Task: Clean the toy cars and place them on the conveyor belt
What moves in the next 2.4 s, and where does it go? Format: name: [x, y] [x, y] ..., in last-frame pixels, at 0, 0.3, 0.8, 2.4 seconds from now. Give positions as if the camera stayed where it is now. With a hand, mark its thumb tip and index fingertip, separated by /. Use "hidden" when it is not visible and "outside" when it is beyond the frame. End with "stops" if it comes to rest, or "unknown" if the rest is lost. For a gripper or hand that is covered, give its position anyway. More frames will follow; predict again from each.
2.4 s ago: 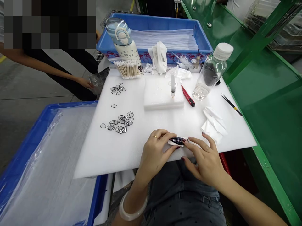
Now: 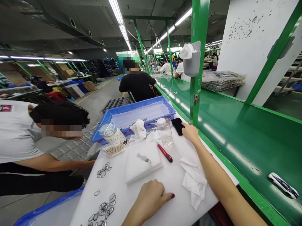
white cleaning cloth: [194, 181] [194, 181] [194, 181] [183, 183]
left hand: [171, 192]/[158, 201] [168, 197]/[158, 207] [168, 199]/[157, 208] [164, 183]/[164, 184]
right hand: [180, 129]/[183, 126] [188, 133]/[187, 127] [187, 132]/[185, 127] [165, 168]/[163, 171]

